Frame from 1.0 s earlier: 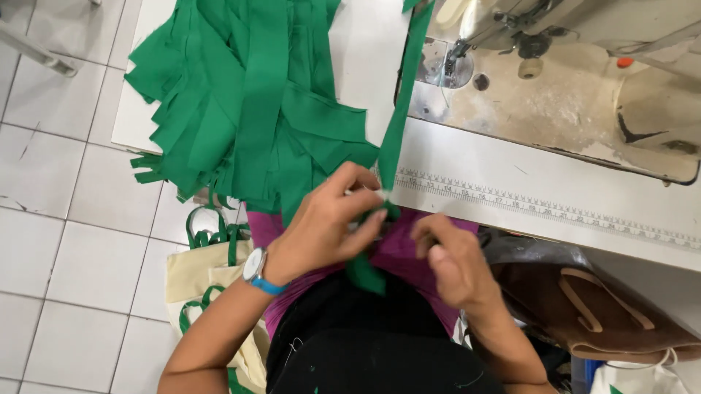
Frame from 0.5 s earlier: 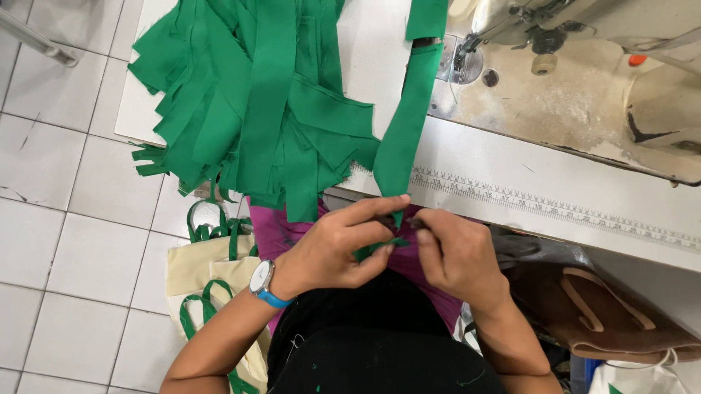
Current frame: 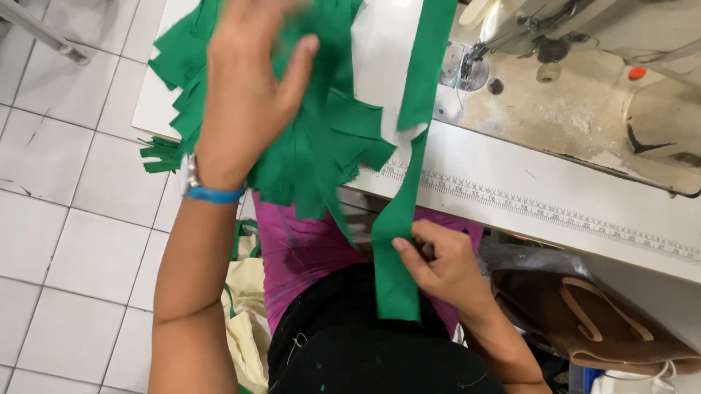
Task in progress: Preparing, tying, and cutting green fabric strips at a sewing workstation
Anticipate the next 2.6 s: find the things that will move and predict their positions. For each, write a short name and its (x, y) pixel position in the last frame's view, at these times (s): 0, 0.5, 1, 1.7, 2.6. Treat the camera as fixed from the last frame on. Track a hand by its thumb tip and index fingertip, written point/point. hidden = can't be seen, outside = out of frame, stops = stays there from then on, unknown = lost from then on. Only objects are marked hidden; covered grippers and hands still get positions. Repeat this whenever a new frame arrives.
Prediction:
green fabric strip: (315, 126) (328, 96) (328, 96) hidden hidden
green fabric strip: (395, 224) (358, 269) (394, 242) (292, 83) (292, 83)
green fabric strip: (427, 57) (406, 122) (398, 129) (395, 215) (401, 222)
green fabric strip: hidden hidden (443, 30) (448, 54) (417, 115)
dark thread snips: (424, 248) (417, 238) (409, 227) (441, 253) hidden
left hand: (319, 55)/(313, 24) (390, 219)/(380, 216) (390, 249)/(387, 247) (396, 114)/(365, 98) (396, 228)/(386, 232)
right hand: (398, 243)/(412, 253) (431, 255)/(407, 253) (414, 234)/(410, 224) (393, 252)/(404, 252) (440, 250)/(423, 252)

